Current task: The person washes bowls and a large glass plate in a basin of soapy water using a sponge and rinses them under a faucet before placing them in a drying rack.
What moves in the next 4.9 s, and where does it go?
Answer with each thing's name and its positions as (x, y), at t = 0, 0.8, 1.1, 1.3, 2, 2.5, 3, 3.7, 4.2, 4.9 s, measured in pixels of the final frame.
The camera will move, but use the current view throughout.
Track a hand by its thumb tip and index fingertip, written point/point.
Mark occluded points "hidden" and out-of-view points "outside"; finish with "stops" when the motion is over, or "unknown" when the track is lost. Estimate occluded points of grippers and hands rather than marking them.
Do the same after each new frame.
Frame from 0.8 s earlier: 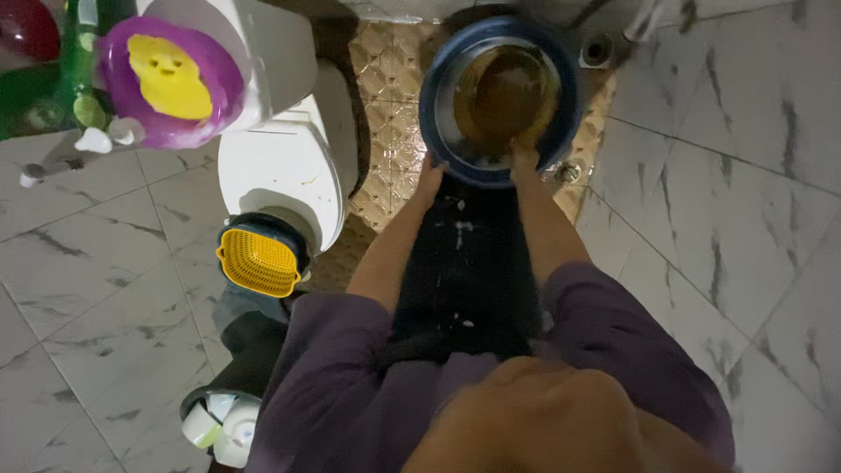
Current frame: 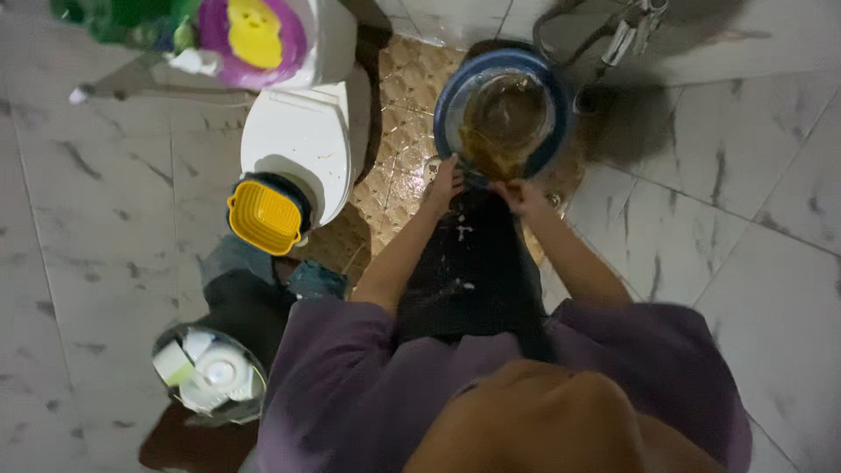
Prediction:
large amber glass plate: (502, 129) (415, 182) (339, 186) (302, 186) (223, 174) (182, 165) (200, 137) (208, 123) (189, 128) (184, 126)
yellow sponge: (254, 33) (254, 33) (254, 33) (254, 33) (266, 48) (228, 53) (223, 149) (158, 174) (151, 194) (144, 156)
left hand: (458, 153)/(456, 155) (381, 202)/(369, 183) (300, 206)/(290, 198) (258, 211)/(264, 197) (174, 210)/(187, 192) (126, 208)/(145, 181) (150, 183)/(181, 174) (152, 181)/(172, 166) (138, 187)/(160, 176) (131, 181)/(146, 167)
right hand: (504, 171)/(496, 171) (372, 171)/(364, 169) (382, 147)/(379, 137) (366, 156)/(356, 135) (278, 77)/(265, 48) (219, 73)/(206, 48) (224, 159)/(198, 135) (195, 181)/(156, 160) (182, 198)/(132, 170) (181, 166)/(135, 136)

